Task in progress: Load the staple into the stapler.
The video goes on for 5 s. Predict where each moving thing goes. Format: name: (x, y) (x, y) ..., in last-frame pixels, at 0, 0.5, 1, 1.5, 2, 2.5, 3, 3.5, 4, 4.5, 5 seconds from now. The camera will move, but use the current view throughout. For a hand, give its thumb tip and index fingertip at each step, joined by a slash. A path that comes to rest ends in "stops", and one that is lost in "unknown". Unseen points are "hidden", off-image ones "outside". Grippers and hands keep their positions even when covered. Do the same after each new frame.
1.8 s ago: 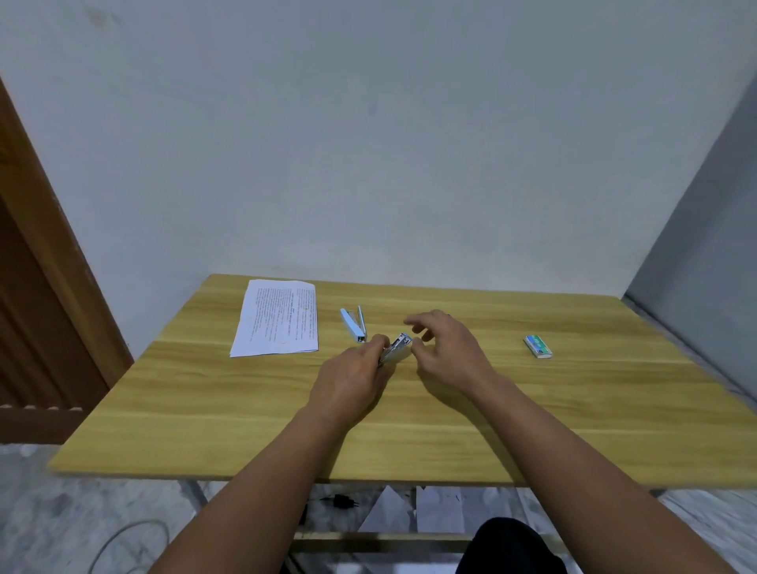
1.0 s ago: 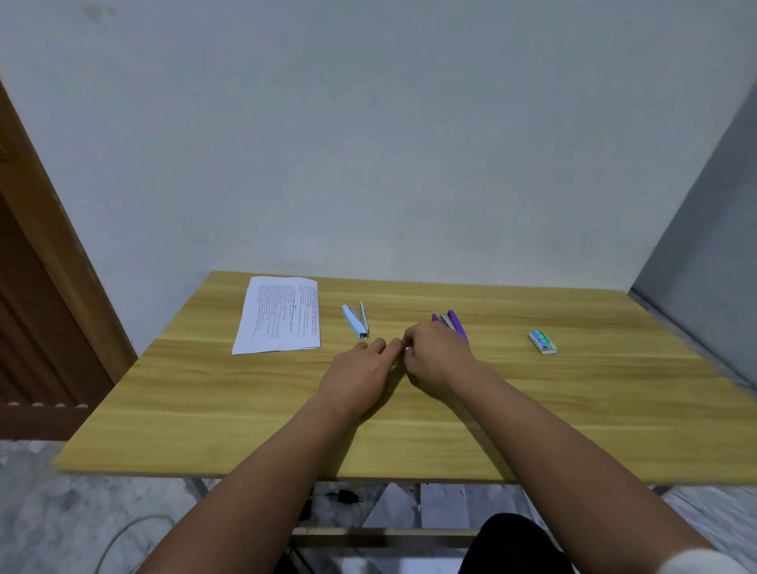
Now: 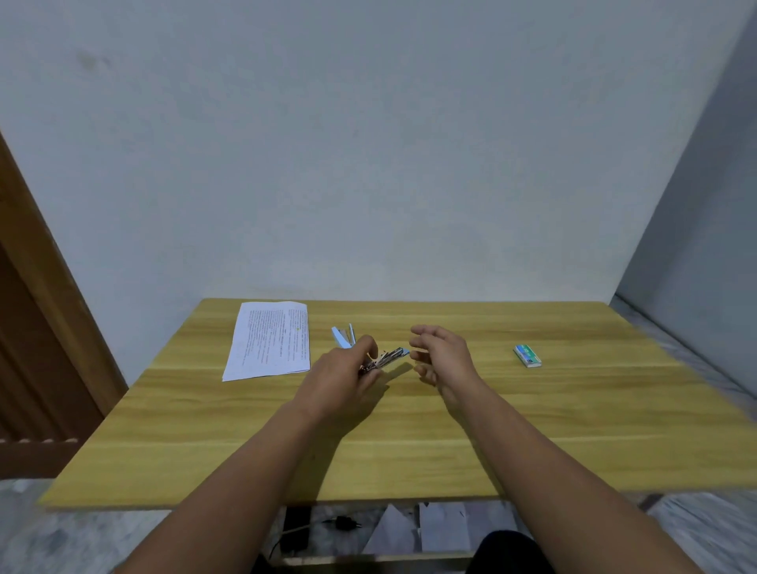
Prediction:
silver stapler with blue tips: (378, 362) (379, 366) (395, 375) (377, 367) (398, 380) (407, 376) (399, 390) stops
small green and blue staple box: (528, 355) (528, 355) (528, 355) (528, 355) (523, 355) (518, 354) (481, 350) (408, 351) (388, 349) (390, 349) (394, 352)
left hand: (379, 368)/(373, 357) (379, 373)/(381, 352) (413, 352)/(405, 363) (389, 347)/(373, 345) (387, 349)/(383, 340) (412, 333)/(392, 315) (418, 339)/(410, 339) (399, 346)/(399, 351) (392, 350)/(389, 353) (393, 349)/(391, 352) (397, 352)/(393, 356)
right hand: (415, 347)/(409, 335) (413, 350)/(402, 346) (441, 339)/(410, 325) (464, 337)/(463, 356) (506, 349)/(496, 357) (527, 360)/(524, 355) (476, 359)/(477, 348) (418, 358)/(418, 348) (418, 356)/(421, 355) (415, 355)/(407, 350) (421, 351)/(422, 354)

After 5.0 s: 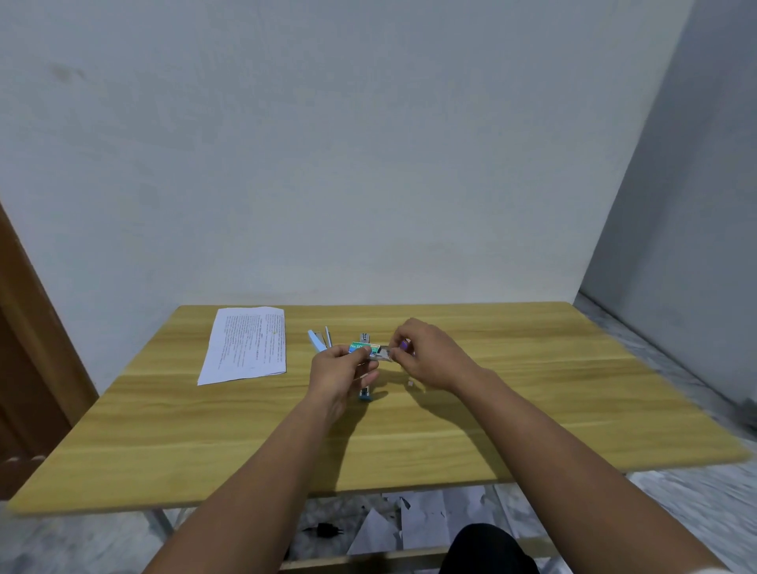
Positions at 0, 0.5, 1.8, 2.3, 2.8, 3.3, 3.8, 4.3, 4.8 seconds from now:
silver stapler with blue tips: (364, 379) (364, 379) (364, 379) (372, 387) (378, 348) (356, 364) (346, 372) (336, 374) (336, 374)
small green and blue staple box: (365, 350) (384, 352) (398, 348) (505, 349) stops
silver staple strip: hidden hidden (484, 370) (484, 370) (446, 363) (406, 356) (358, 369) (353, 374) hidden
left hand: (370, 350)/(366, 354) (386, 350)/(373, 346) (396, 345)/(397, 344) (385, 345)/(371, 325) (362, 356)/(368, 342) (353, 373)/(357, 357) (353, 379)/(352, 372) stops
right hand: (392, 348)/(393, 352) (486, 370)/(483, 371) (405, 357)/(412, 352) (507, 360)/(514, 360) (489, 371)/(487, 376) (407, 367)/(411, 361) (361, 373)/(358, 374) (352, 378)/(350, 375) (355, 383)/(351, 377)

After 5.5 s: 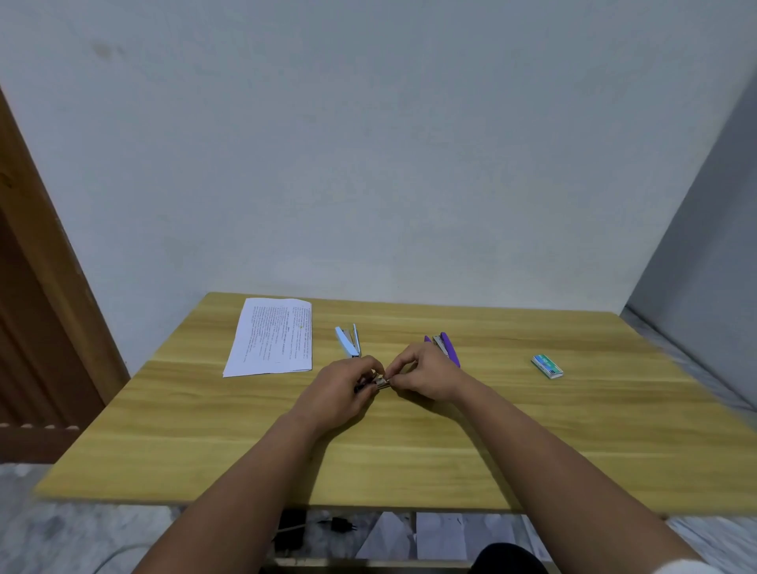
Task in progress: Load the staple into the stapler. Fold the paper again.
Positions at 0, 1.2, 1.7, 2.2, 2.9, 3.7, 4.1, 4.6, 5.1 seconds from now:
silver stapler with blue tips: (371, 382) (393, 379) (385, 383) (369, 385) (392, 377) (390, 345) (322, 312) (314, 305) (333, 310)
left hand: (378, 384)/(382, 376) (385, 384)/(395, 373) (376, 388)/(379, 382) (350, 394)/(366, 366) (387, 383)/(391, 366) (330, 327)/(324, 328) (265, 350)/(249, 346) (267, 344)/(249, 330) (246, 322)/(222, 290)
right hand: (397, 383)/(389, 385) (403, 379)/(395, 377) (401, 377)/(396, 374) (400, 379)/(396, 373) (400, 384)/(400, 380) (379, 329)/(396, 345) (324, 329)/(326, 328) (296, 328)/(299, 322) (310, 326)/(309, 314)

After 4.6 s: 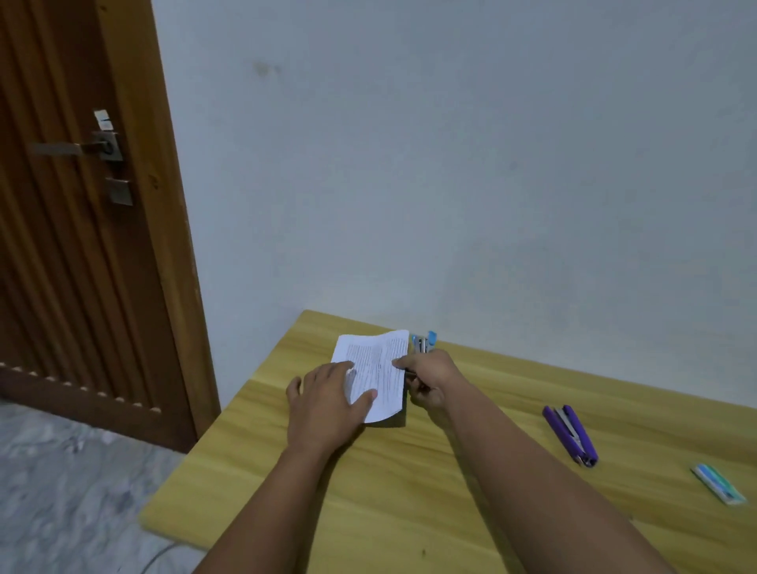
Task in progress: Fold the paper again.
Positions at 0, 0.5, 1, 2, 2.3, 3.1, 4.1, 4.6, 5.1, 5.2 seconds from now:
silver stapler with blue tips: (422, 349) (454, 366) (511, 381) (586, 410) (586, 419) (575, 413) (522, 458) (494, 454) (482, 473) (481, 474)
printed white paper: (371, 374) (388, 387) (415, 412) (450, 424) (456, 417) (470, 435) (409, 382) (401, 384) (409, 389) (406, 389)
left hand: (371, 387)/(351, 365) (360, 364)/(339, 324) (386, 368)/(393, 364) (425, 389)/(429, 385) (434, 390)/(436, 382) (436, 400)/(415, 403) (415, 413)/(388, 375) (417, 424)/(402, 393) (420, 430)/(413, 399) (419, 431)/(413, 400)
right hand: (398, 371)/(402, 365) (423, 377)/(420, 362) (469, 390)/(468, 384) (523, 411)/(520, 389) (513, 404)/(525, 406) (519, 412)/(532, 418) (499, 407)/(486, 436) (448, 451)/(461, 438) (446, 421)/(441, 436) (446, 424)/(442, 437)

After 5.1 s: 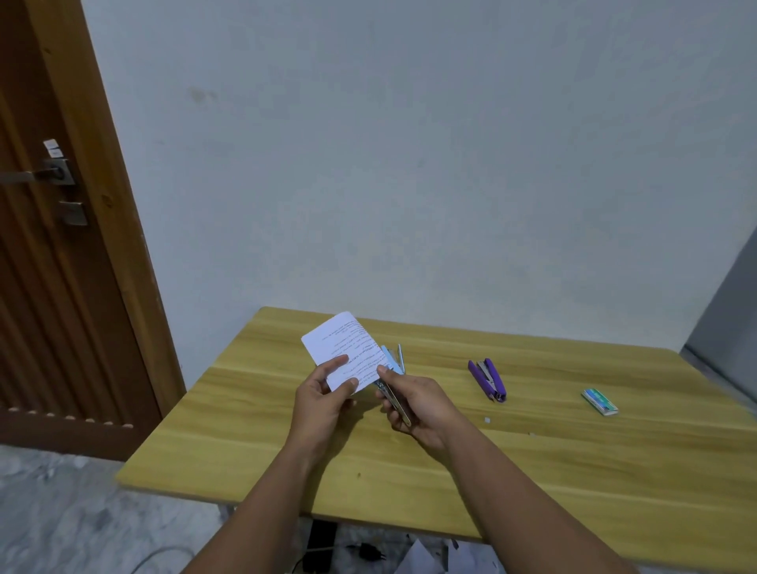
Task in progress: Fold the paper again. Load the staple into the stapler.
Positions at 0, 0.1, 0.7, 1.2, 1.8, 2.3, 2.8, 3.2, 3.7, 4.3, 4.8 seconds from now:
silver stapler with blue tips: (396, 401) (395, 401) (395, 404) (394, 408) (396, 403) (420, 348) (439, 366) stops
purple stapler: (490, 381) (490, 381) (490, 381) (490, 381) (490, 381) (490, 381) (487, 380) (462, 352) (418, 409) (408, 386) (401, 372)
printed white paper: (344, 352) (341, 352) (344, 351) (353, 354) (362, 354) (328, 333) (334, 352) stops
left hand: (356, 384)/(349, 360) (355, 384)/(348, 360) (355, 387)/(354, 359) (363, 388)/(358, 363) (353, 374)/(351, 375) (316, 341)/(313, 338) (318, 353)/(306, 338) (403, 359)/(402, 347) (393, 381)/(396, 389) (364, 390)/(367, 374) (403, 371)/(412, 375)
right hand: (373, 371)/(373, 387) (372, 373)/(374, 387) (374, 376)/(376, 379) (372, 380)/(370, 384) (373, 377)/(375, 383) (401, 353)/(419, 354) (466, 351)/(480, 349) (455, 367)/(467, 337) (426, 386)/(426, 389) (445, 381)/(447, 374) (433, 384)/(439, 382)

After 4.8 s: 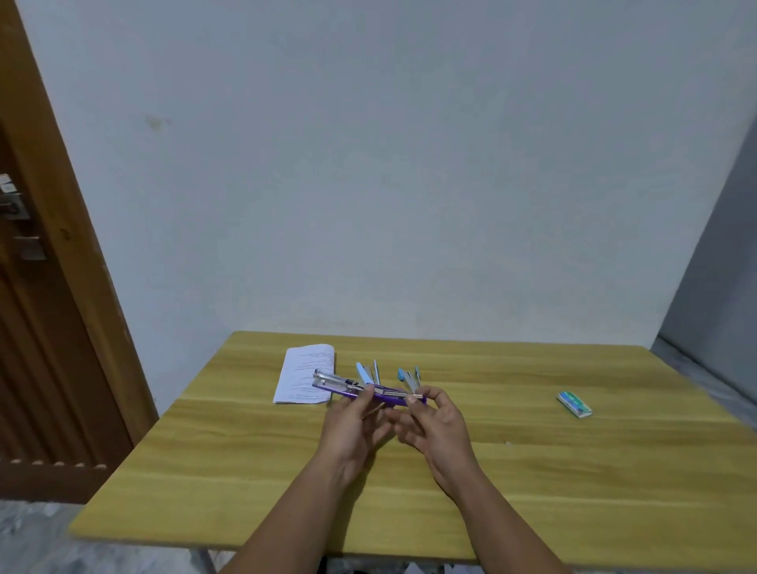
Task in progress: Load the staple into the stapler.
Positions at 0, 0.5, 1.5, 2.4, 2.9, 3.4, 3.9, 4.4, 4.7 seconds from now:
purple stapler: (368, 391) (349, 386) (426, 434) (441, 444) stops
small green and blue staple box: (575, 404) (575, 404) (575, 404) (473, 381) (418, 378) (420, 381) (421, 382) (422, 383) (442, 388)
silver staple strip: hidden hidden hidden hidden hidden hidden (446, 383) (515, 378) (506, 411)
left hand: (374, 388)/(385, 392) (349, 377)/(356, 401) (425, 422)/(410, 448) (469, 368)/(451, 370) (417, 378)/(420, 383) (419, 381)/(426, 387) (421, 381)/(426, 387) (420, 383)/(410, 383) (437, 386)/(429, 382)
right hand: (405, 400)/(412, 397) (413, 380)/(398, 391) (509, 413)/(492, 412) (478, 395)/(479, 369) (443, 385)/(445, 379) (445, 384)/(444, 384) (451, 384)/(450, 385) (515, 382)/(516, 377) (560, 421)/(561, 413)

